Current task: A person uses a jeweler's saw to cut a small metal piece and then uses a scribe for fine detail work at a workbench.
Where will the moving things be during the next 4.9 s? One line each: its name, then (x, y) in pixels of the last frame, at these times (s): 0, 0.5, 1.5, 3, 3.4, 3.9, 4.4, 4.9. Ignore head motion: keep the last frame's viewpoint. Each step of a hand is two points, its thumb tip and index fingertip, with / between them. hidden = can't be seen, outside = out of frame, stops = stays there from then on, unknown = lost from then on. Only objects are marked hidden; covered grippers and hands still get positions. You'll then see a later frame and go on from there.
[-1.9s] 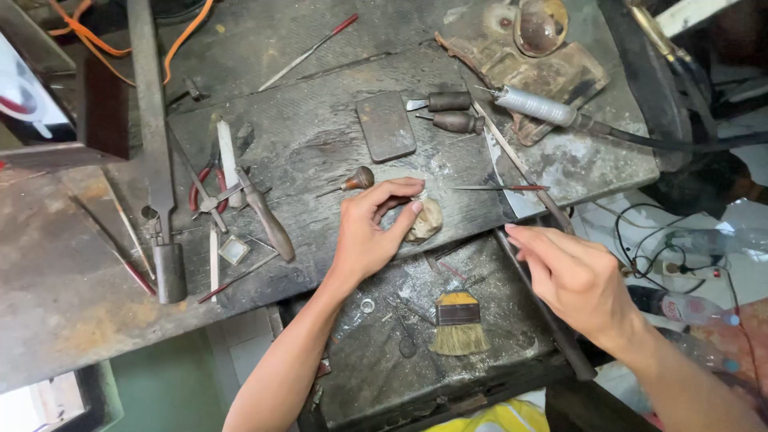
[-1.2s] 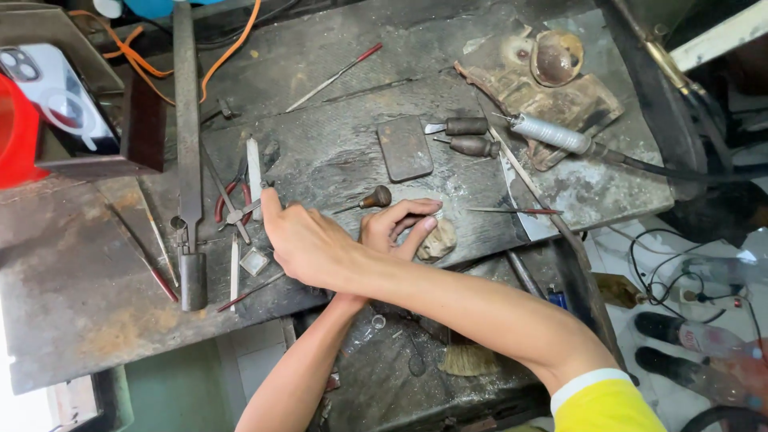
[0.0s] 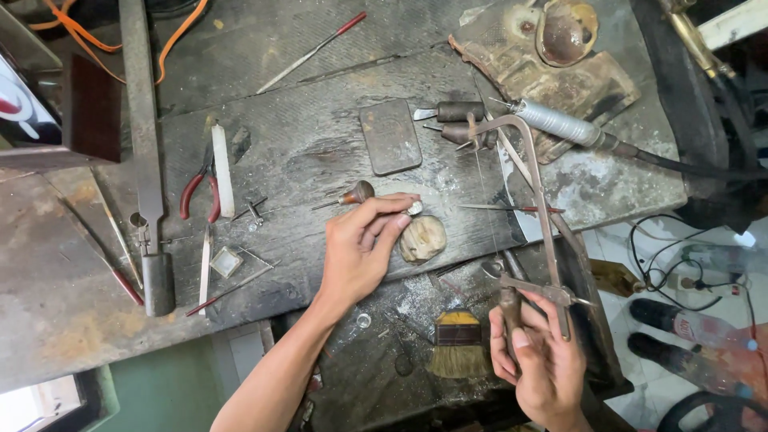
jeweler's saw with wooden handle: (522, 234) (503, 240) (446, 237) (419, 259) (419, 264) (474, 235) (478, 234) (499, 235)
scribe with round wooden handle: (355, 194) (355, 194) (355, 194) (355, 194) (355, 194) (355, 194) (344, 177) (325, 159)
left hand: (407, 219)/(412, 208) (414, 226)/(417, 212) (416, 225)/(415, 222) (417, 227)/(419, 220) (414, 227)/(417, 218) (410, 222)/(417, 212) (412, 223)/(419, 221) (414, 219)/(413, 206)
right hand: (515, 332)/(514, 291) (506, 334)/(503, 298) (465, 313)/(462, 282) (467, 321)/(462, 292) (466, 329)/(465, 298) (472, 331)/(478, 283) (475, 325)/(486, 286) (495, 324)/(505, 289)

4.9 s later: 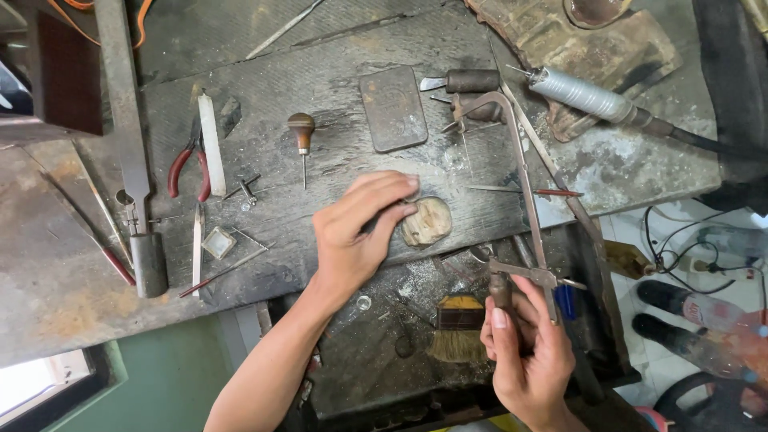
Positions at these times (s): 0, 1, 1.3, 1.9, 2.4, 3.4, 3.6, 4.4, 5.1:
jeweler's saw with wooden handle: (510, 222) (470, 224) (444, 230) (451, 223) (457, 216) (438, 230) (439, 230) (456, 231) (461, 244)
left hand: (417, 203)/(416, 189) (422, 211)/(419, 197) (417, 209)/(414, 205) stops
right hand: (500, 316)/(513, 278) (478, 316)/(484, 285) (464, 309)/(472, 287) (458, 308)/(461, 278) (464, 310)/(468, 281) (457, 308)/(465, 285) (457, 308)/(465, 283) (465, 318)/(466, 293) (473, 334)/(474, 307)

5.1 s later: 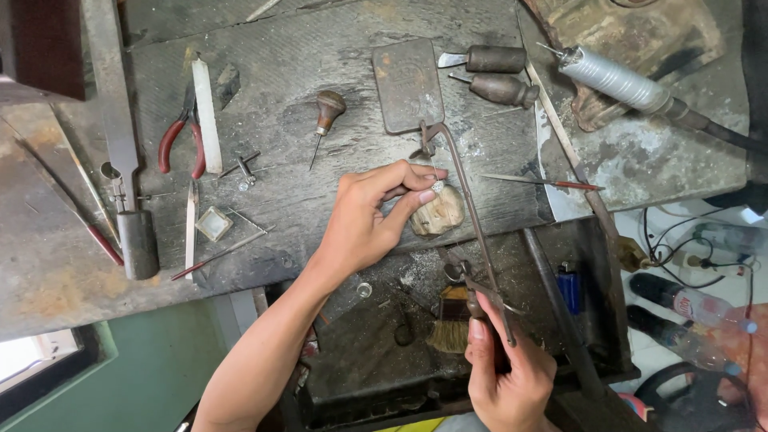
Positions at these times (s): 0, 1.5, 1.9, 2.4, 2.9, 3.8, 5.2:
jeweler's saw with wooden handle: (472, 234) (452, 236) (446, 238) (449, 228) (439, 235) (432, 240) (449, 223)
left hand: (433, 195)/(424, 195) (432, 194)/(421, 197) (428, 191)/(410, 203) (431, 192)/(415, 201) (416, 193)/(410, 203) (425, 190)/(436, 182) (432, 192)/(417, 201)
right hand: (480, 328)/(483, 301) (470, 321)/(479, 298) (463, 324)/(473, 299) (466, 313)/(479, 290) (467, 315)/(471, 291) (465, 313)/(468, 291) (463, 307)/(475, 283)

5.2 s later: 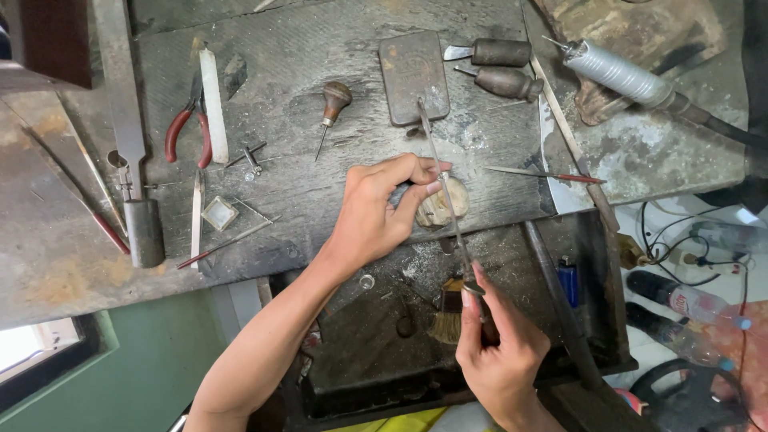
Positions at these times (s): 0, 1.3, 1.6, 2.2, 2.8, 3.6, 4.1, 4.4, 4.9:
jeweler's saw with wooden handle: (452, 214) (440, 193) (453, 222) (498, 218) (460, 220) (461, 233) (458, 216) (459, 217) (470, 238)
right hand: (466, 296)/(478, 272) (461, 281)/(468, 254) (467, 306)/(479, 283) (486, 323)/(502, 283) (469, 307)/(474, 285) (480, 316)/(487, 297) (472, 306)/(483, 291) (472, 312)/(479, 289) (484, 326)/(484, 304)

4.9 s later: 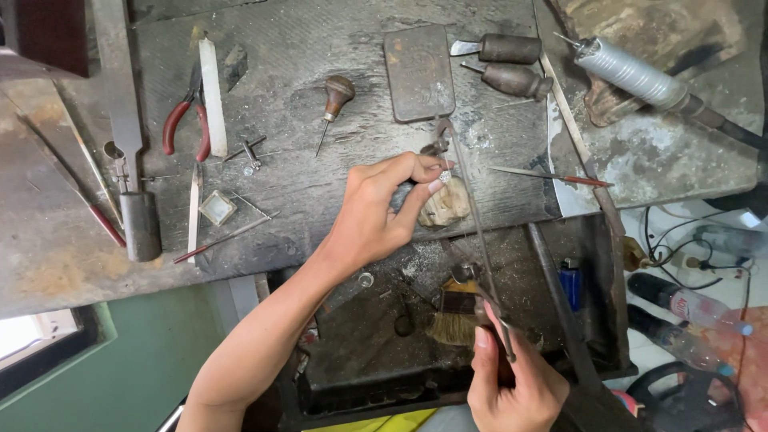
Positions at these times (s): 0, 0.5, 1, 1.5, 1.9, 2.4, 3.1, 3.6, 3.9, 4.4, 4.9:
jeweler's saw with wooden handle: (474, 240) (464, 226) (462, 225) (449, 230) (446, 227) (467, 236) (470, 237) (462, 210) (462, 212) (469, 232) (468, 231)
left hand: (439, 185)/(424, 189) (443, 187)/(432, 182) (439, 185)/(427, 187) (427, 180)/(416, 198) (424, 182)/(427, 191) (434, 184)/(426, 189) (434, 184)/(428, 187) (434, 184)/(426, 191) (435, 184)/(425, 189) (446, 187)/(439, 177) (442, 186)/(433, 187)
right hand: (485, 330)/(486, 308) (480, 313)/(489, 291) (477, 312)/(488, 289) (479, 316)/(482, 288) (479, 305)/(482, 280) (493, 321)/(499, 297) (494, 325)/(505, 310) (478, 309)/(487, 288) (479, 311)/(490, 291) (490, 321)/(498, 298) (493, 320)/(498, 297)

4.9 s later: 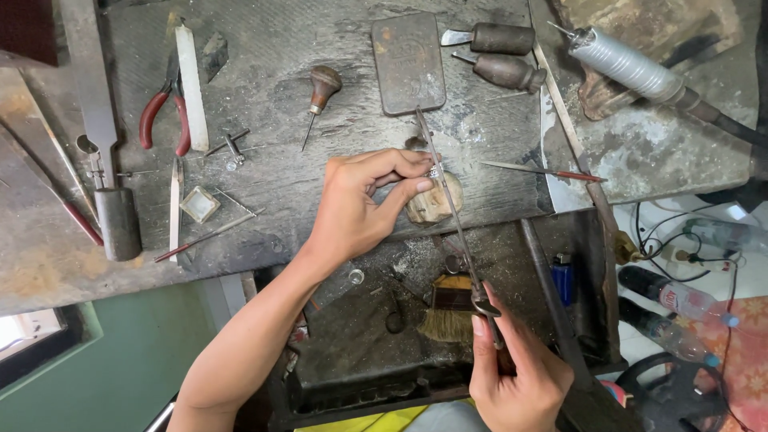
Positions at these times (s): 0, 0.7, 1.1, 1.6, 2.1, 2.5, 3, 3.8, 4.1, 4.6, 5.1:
jeweler's saw with wooden handle: (458, 228) (455, 227) (455, 226) (442, 231) (433, 218) (429, 209) (499, 220) (478, 155) (467, 210) (452, 220) (441, 226)
flat rectangular metal block: (408, 64) (408, 64) (408, 64) (408, 64) (408, 64) (408, 64) (408, 64) outside (376, 6) stops
left hand: (431, 182)/(422, 183) (430, 184)/(420, 185) (431, 184)/(418, 184) (412, 180)/(404, 194) (411, 179)/(416, 189) (411, 181)/(425, 181) (429, 182)/(416, 186) (427, 182)/(417, 187) (427, 185)/(416, 187) (425, 184)/(411, 191) (412, 180)/(400, 196)
right hand: (483, 318)/(488, 295) (481, 318)/(485, 293) (480, 316)/(484, 293) (480, 313)/(477, 288) (470, 302)/(473, 274) (468, 291)/(468, 263) (517, 318)/(519, 281) (493, 246)/(494, 205) (487, 304)/(499, 275) (476, 310)/(487, 285) (476, 311)/(480, 284)

